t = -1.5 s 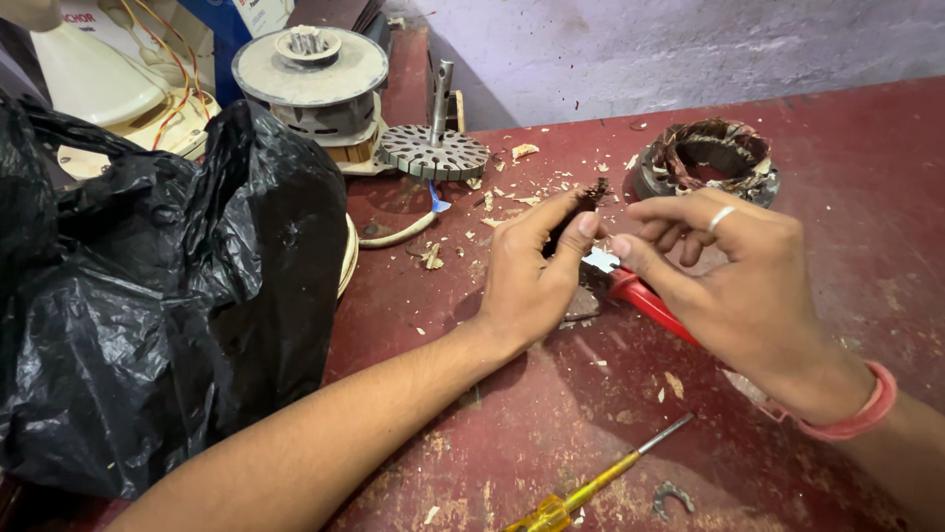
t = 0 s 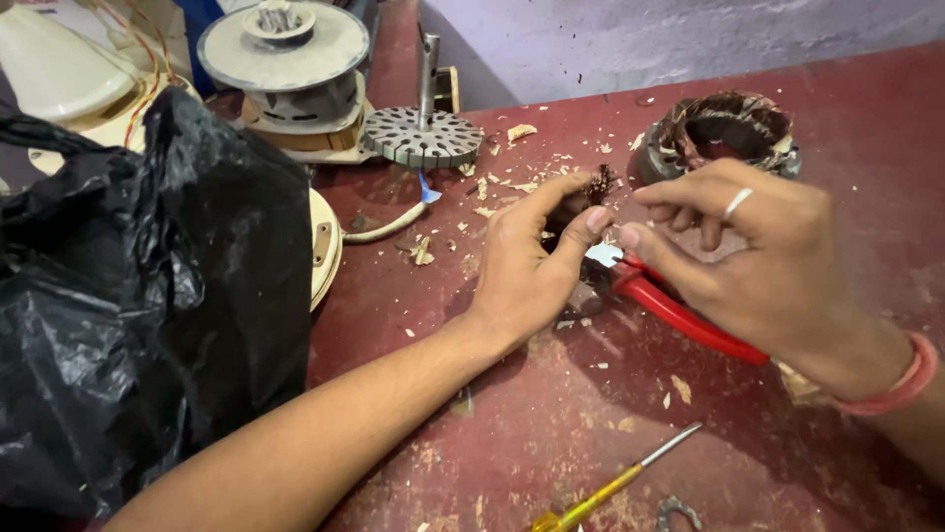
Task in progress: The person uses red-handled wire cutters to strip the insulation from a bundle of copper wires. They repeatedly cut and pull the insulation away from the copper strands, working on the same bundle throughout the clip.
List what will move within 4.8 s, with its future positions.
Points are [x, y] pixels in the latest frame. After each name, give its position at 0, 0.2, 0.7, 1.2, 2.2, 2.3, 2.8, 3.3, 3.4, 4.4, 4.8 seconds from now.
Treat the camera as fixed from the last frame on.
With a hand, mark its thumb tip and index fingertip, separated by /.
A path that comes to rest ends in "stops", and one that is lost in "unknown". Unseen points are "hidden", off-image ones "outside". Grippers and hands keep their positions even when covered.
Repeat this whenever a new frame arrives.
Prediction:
bundle of copper wires: [582, 201] [592, 207] [584, 205] [596, 213] [599, 210] [600, 209] [601, 210] [604, 209] [604, 209] [617, 221] [595, 203]
left hand: [602, 214]/[591, 183] [612, 224]/[601, 190] [605, 221]/[597, 193] [612, 229]/[602, 194] [612, 230]/[604, 197] [612, 229]/[605, 196] [612, 231]/[605, 198] [612, 232]/[607, 195] [612, 231]/[606, 194] [620, 243]/[618, 198] [601, 223]/[594, 194]
right hand: [630, 234]/[641, 196] [631, 232]/[639, 215] [643, 244]/[658, 198] [647, 227]/[650, 202] [648, 231]/[653, 204] [645, 228]/[649, 196] [636, 221]/[642, 203] [652, 221]/[657, 223] [653, 222]/[657, 222] [648, 232]/[641, 230] [625, 241]/[623, 215]

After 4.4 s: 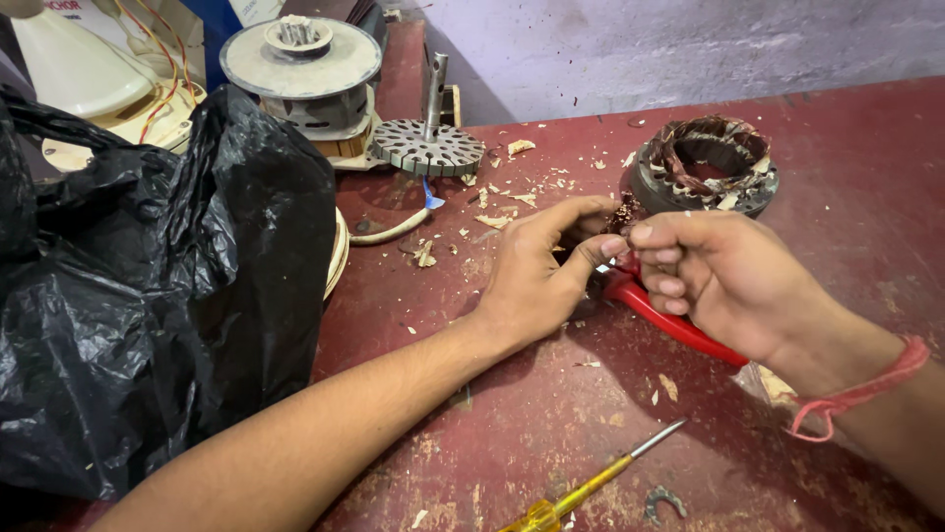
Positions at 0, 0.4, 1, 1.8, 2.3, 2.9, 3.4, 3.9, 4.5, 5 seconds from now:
bundle of copper wires: [614, 222] [595, 205] [600, 211] [605, 214] [596, 209] [581, 205] [610, 224] [599, 218] [594, 213] [585, 216]
left hand: [616, 241]/[615, 202] [600, 223]/[593, 198] [602, 233]/[595, 207] [607, 238]/[599, 207] [601, 231]/[594, 202] [594, 225]/[588, 195] [604, 238]/[610, 199] [599, 238]/[602, 201] stops
right hand: [641, 235]/[635, 233] [621, 239]/[620, 215] [609, 239]/[625, 222] [627, 241]/[632, 233] [637, 243]/[637, 217] [654, 235]/[640, 204] [659, 227]/[642, 240] [624, 246]/[625, 233] [626, 247]/[632, 231] [630, 258]/[631, 233]

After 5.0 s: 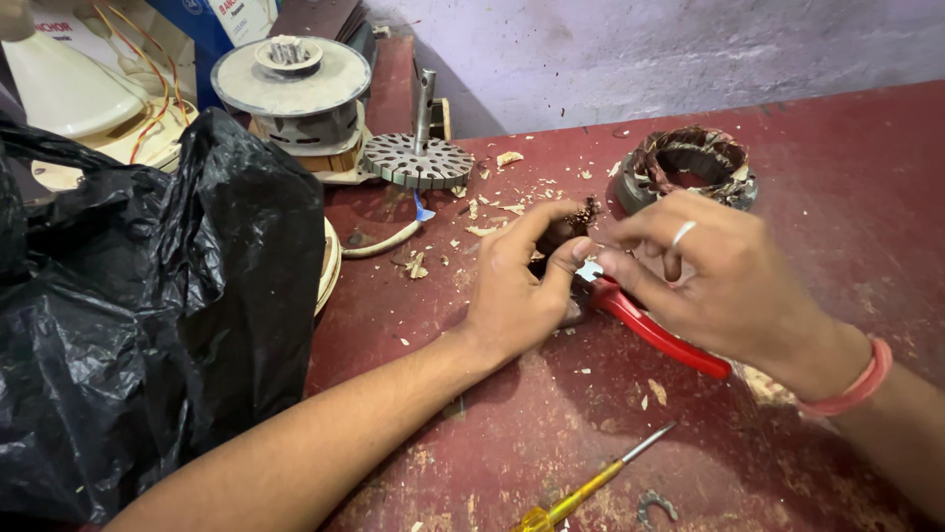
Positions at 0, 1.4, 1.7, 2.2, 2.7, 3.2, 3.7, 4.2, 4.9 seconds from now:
bundle of copper wires: [571, 225] [572, 230] [586, 230] [589, 229] [590, 233] [580, 234] [544, 231] [475, 212] [574, 202]
left hand: [586, 242]/[580, 210] [587, 240]/[585, 217] [592, 246]/[590, 220] [593, 246]/[594, 222] [596, 249]/[597, 228] [588, 240]/[588, 227] [531, 192]/[551, 201] [431, 114]/[453, 124] [586, 211]/[596, 195]
right hand: [615, 265]/[615, 241] [632, 240]/[625, 229] [624, 239]/[620, 237] [638, 248]/[631, 252] [635, 242]/[628, 240] [634, 242]/[629, 242] [655, 228]/[650, 232] [728, 207]/[725, 214] [635, 232]/[638, 181]

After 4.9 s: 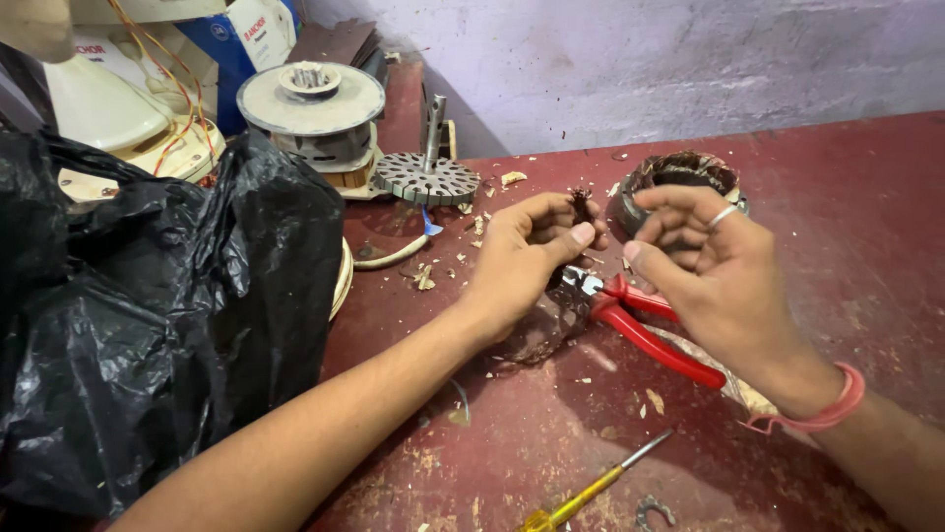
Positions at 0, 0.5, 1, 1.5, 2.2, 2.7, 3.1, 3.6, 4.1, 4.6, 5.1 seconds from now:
bundle of copper wires: [577, 219] [596, 223] [603, 228] [606, 237] [594, 236] [586, 242] [593, 234] [602, 241] [597, 229] [604, 238] [609, 242]
left hand: [589, 227]/[598, 212] [600, 238]/[611, 231] [605, 246]/[603, 221] [594, 243]/[596, 219] [595, 250]/[595, 242] [589, 252]/[585, 249] [596, 247]/[592, 243] [602, 254]/[600, 244] [601, 240]/[596, 244] [607, 251]/[604, 243] [609, 255]/[604, 243]
right hand: [634, 246]/[636, 200] [621, 247]/[617, 217] [639, 254]/[629, 233] [638, 241]/[623, 254] [627, 251]/[620, 221] [632, 239]/[625, 237] [603, 266]/[607, 234] [625, 259]/[615, 257] [610, 266]/[618, 244] [651, 241]/[634, 236] [627, 260]/[620, 265]

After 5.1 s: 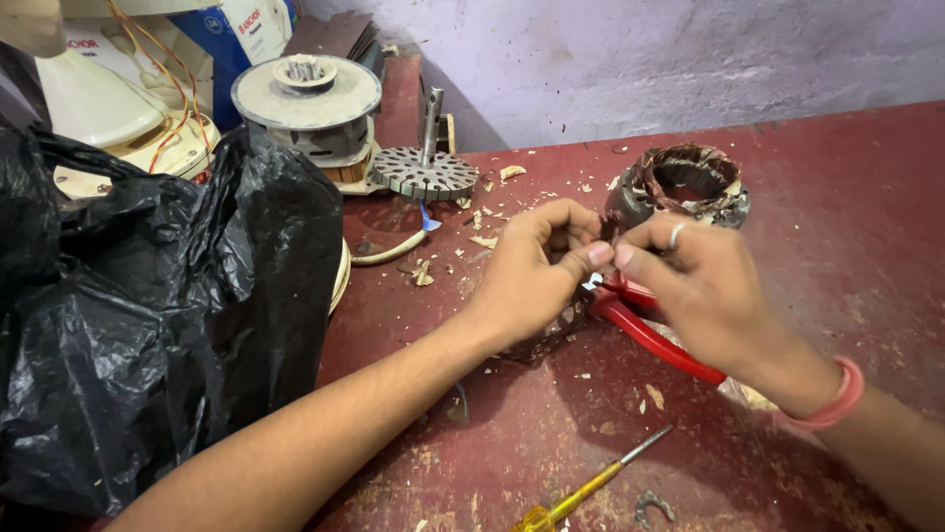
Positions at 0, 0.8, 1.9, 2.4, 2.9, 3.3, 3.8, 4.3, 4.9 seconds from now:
bundle of copper wires: [608, 236] [610, 239] [596, 230] [610, 235] [606, 233] [606, 238] [598, 224] [582, 221] [609, 237]
left hand: [608, 250]/[603, 238] [606, 253]/[603, 242] [600, 240]/[595, 237] [612, 245]/[609, 242] [601, 254]/[606, 221] [608, 257]/[608, 227] [606, 238]/[611, 226] [593, 233]/[590, 224] [610, 256]/[610, 236]
right hand: [626, 255]/[620, 259] [630, 250]/[619, 257] [643, 253]/[622, 236] [629, 257]/[623, 268] [626, 249]/[616, 234] [623, 246]/[615, 245] [638, 231]/[628, 230] [635, 251]/[625, 215] [623, 255]/[631, 254]

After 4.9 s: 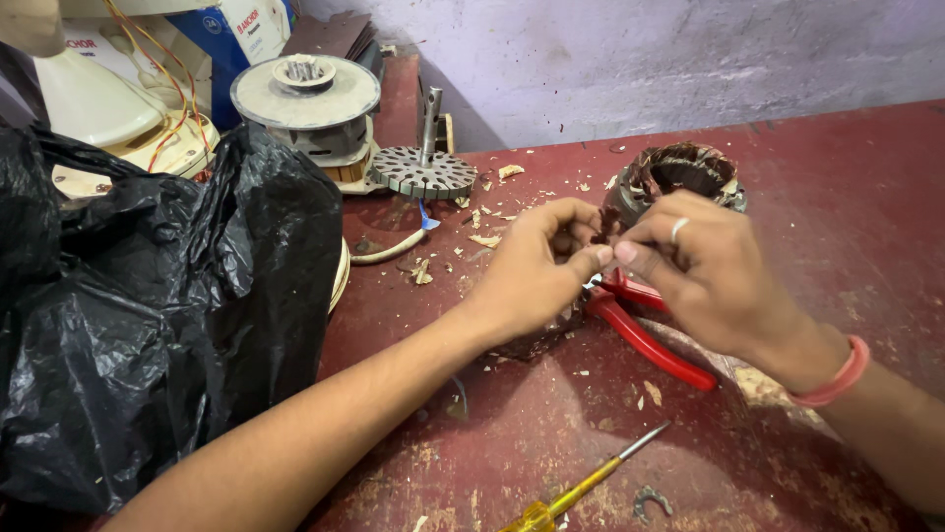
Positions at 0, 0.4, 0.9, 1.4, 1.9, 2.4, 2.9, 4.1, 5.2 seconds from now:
right hand: [620, 251]/[629, 250] [630, 251]/[621, 265] [615, 257]/[616, 239] [645, 247]/[634, 263] [613, 251]/[617, 223] [632, 254]/[617, 247] [617, 255]/[615, 229] [624, 251]/[621, 249] [630, 255]/[618, 244]

